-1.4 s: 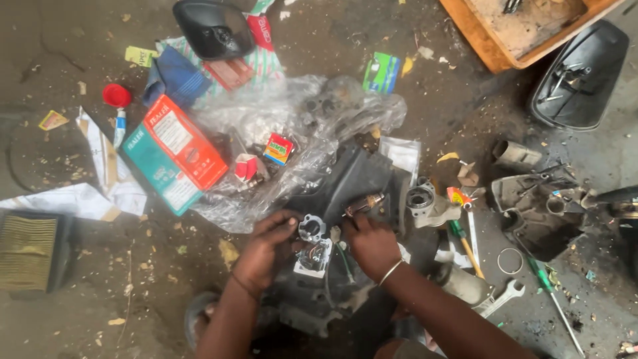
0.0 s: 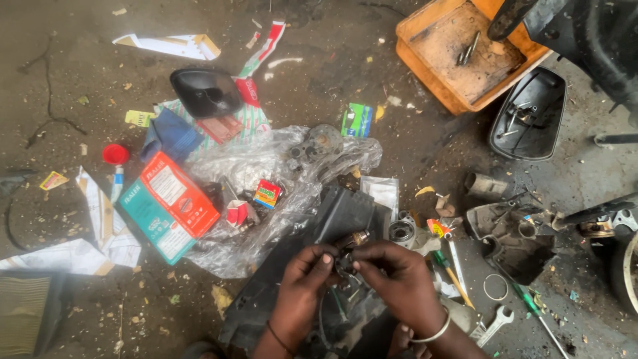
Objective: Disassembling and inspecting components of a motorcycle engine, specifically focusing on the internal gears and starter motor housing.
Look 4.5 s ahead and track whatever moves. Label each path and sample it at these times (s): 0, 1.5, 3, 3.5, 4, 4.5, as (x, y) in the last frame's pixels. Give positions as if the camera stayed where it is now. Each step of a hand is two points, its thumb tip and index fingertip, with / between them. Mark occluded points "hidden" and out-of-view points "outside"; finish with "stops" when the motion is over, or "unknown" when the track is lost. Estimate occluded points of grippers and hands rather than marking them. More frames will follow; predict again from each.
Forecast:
round black brush holder plate: (344, 264) (354, 252) (344, 252) (309, 245) (328, 247) (339, 245)
silver starter motor housing: (409, 234) (409, 234) (409, 234) (409, 234) (414, 237) (462, 256)
left hand: (327, 256)/(338, 255) (336, 254)/(342, 249) (319, 252)/(327, 247) (287, 245)/(292, 237) (304, 249)/(310, 243) (316, 248)/(322, 242)
right hand: (359, 268)/(356, 255) (370, 252)/(371, 238) (378, 243)/(354, 234) (430, 267)/(456, 242) (395, 259)/(435, 232) (434, 292)/(497, 249)

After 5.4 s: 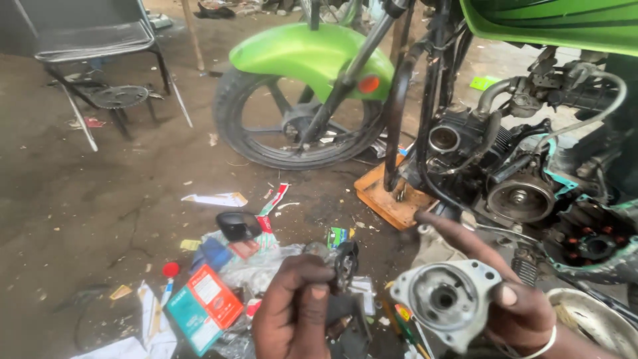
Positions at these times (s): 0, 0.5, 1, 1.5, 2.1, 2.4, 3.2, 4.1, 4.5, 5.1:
round black brush holder plate: (345, 265) (230, 238) (253, 276) (417, 287) (458, 298) (464, 301) (431, 284) (440, 279) (447, 282) (469, 309)
silver starter motor housing: (446, 294) (507, 305) hidden (543, 317) (550, 330) (563, 336) (563, 340) (579, 340) outside hidden
left hand: (323, 284)/(328, 277) (181, 259)/(204, 244) (278, 281)/(280, 257) (418, 340)/(416, 324) (459, 348)/(461, 329) (466, 358)/(473, 335) (441, 334)/(443, 310) (455, 324)/(448, 310) (452, 337)/(445, 309) (444, 351)/(438, 329)

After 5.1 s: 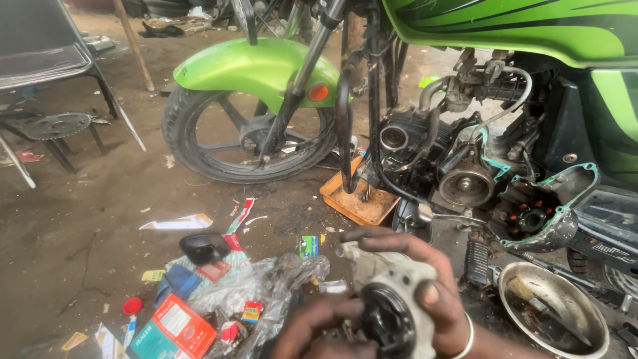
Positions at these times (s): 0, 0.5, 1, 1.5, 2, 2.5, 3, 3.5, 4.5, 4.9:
round black brush holder plate: (382, 319) (395, 325) (392, 318) (394, 314) (397, 307) (387, 327) (333, 315) (328, 313) (332, 311) (331, 304)
silver starter motor housing: (393, 301) (407, 305) (408, 299) (409, 299) (407, 292) (386, 308) (341, 299) (327, 295) (339, 292) (336, 287)
left hand: (368, 357)/(359, 337) (371, 345)/(370, 316) (387, 357)/(378, 337) (395, 343)/(385, 334) (422, 346)/(390, 334) (380, 351)/(373, 332) (322, 343)/(300, 269) (321, 335)/(280, 268) (318, 330)/(296, 265) (313, 318)/(299, 264)
right hand: (426, 286)/(364, 245) (450, 297)/(383, 251) (444, 290)/(387, 244) (443, 286)/(383, 244) (445, 274)/(384, 240) (442, 301)/(370, 258) (385, 336)/(363, 250) (338, 307)/(339, 227) (345, 300)/(346, 234) (343, 299)/(343, 233)

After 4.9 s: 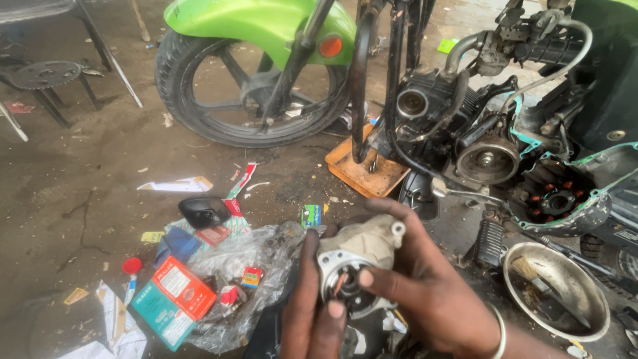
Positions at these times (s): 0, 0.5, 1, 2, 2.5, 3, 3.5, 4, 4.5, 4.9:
round black brush holder plate: (351, 284) (347, 266) (353, 266) (340, 261) (313, 263) (301, 276) (247, 273) outside outside outside
silver starter motor housing: (357, 265) (352, 251) (359, 251) (349, 254) (324, 262) (307, 274) (251, 279) outside outside outside
left hand: (332, 299)/(313, 237) (337, 278)/(313, 241) (335, 275)/(331, 258) (347, 283)/(312, 235) (313, 275)/(295, 249) (299, 266)/(299, 255) (241, 267)/(247, 262) outside outside outside
right hand: (365, 280)/(366, 205) (366, 262)/(364, 189) (366, 259)/(369, 194) (365, 251)/(362, 205) (347, 266)/(358, 242) (333, 286)/(346, 265) outside outside outside outside

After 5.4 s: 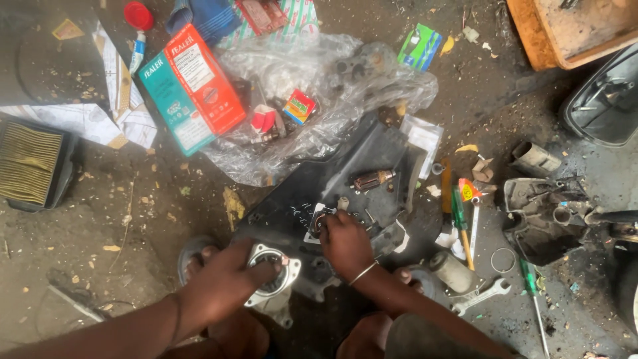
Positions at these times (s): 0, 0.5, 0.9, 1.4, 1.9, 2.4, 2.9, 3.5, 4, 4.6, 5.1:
round black brush holder plate: (268, 271) (275, 256) (285, 257) (284, 244) (295, 236) (293, 225) (317, 275) (320, 282) (322, 287) (376, 217) (398, 216)
silver starter motor housing: (272, 281) (279, 266) (289, 264) (288, 247) (297, 241) (295, 231) (320, 282) (340, 285) (331, 291) (381, 226) (400, 223)
small metal screw: hidden hidden hidden hidden (333, 233) (350, 216) (367, 219) hidden hidden hidden hidden
left hand: (279, 266)/(263, 261) (280, 250)/(266, 244) (291, 255)/(277, 242) (288, 239)/(276, 226) (303, 236)/(294, 219) (292, 226)/(284, 215) (316, 285)/(319, 264) (336, 287)/(333, 267) (322, 294)/(332, 270) (378, 221)/(381, 201) (402, 220)/(395, 195)
right hand: (324, 231)/(326, 223) (349, 225)/(350, 218) (322, 234)/(323, 221) (325, 236)/(332, 228) (334, 232)/(339, 231) (352, 218)/(355, 215) (370, 222)/(373, 216) (358, 242)/(359, 233) (352, 244)/(350, 231) (424, 220)/(422, 213) (413, 227)/(419, 216)

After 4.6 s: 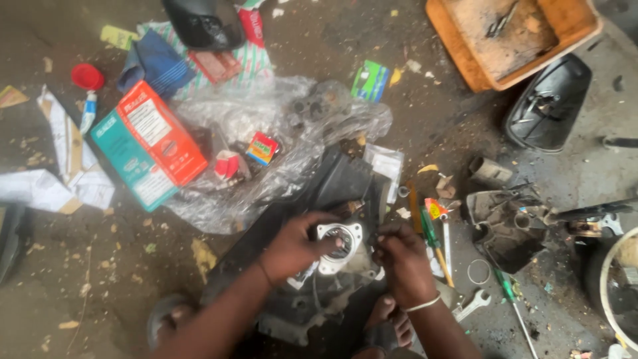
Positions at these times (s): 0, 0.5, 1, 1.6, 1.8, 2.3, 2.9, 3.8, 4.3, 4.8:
round black brush holder plate: (337, 242) (359, 238) (368, 220) hidden hidden hidden hidden hidden hidden hidden
silver starter motor housing: (342, 250) (360, 244) (370, 231) (380, 238) (381, 240) hidden hidden (382, 264) stops
left hand: (339, 246)/(340, 226) (362, 242)/(355, 218) (372, 229)/(357, 199) (377, 231)/(387, 219) (372, 222)/(376, 209) (350, 218)/(363, 218) (354, 214)/(369, 218) (368, 213)/(376, 209) (371, 210)/(377, 212) (380, 215)/(377, 211)
right hand: (383, 239)/(381, 232) (375, 247)/(379, 235) (389, 240)/(388, 230) (389, 233)/(387, 227) (400, 237)/(386, 215) (374, 245)/(377, 222) (357, 252)/(364, 233) (391, 231)/(396, 218) (387, 224)/(389, 216) (390, 219)/(387, 212)

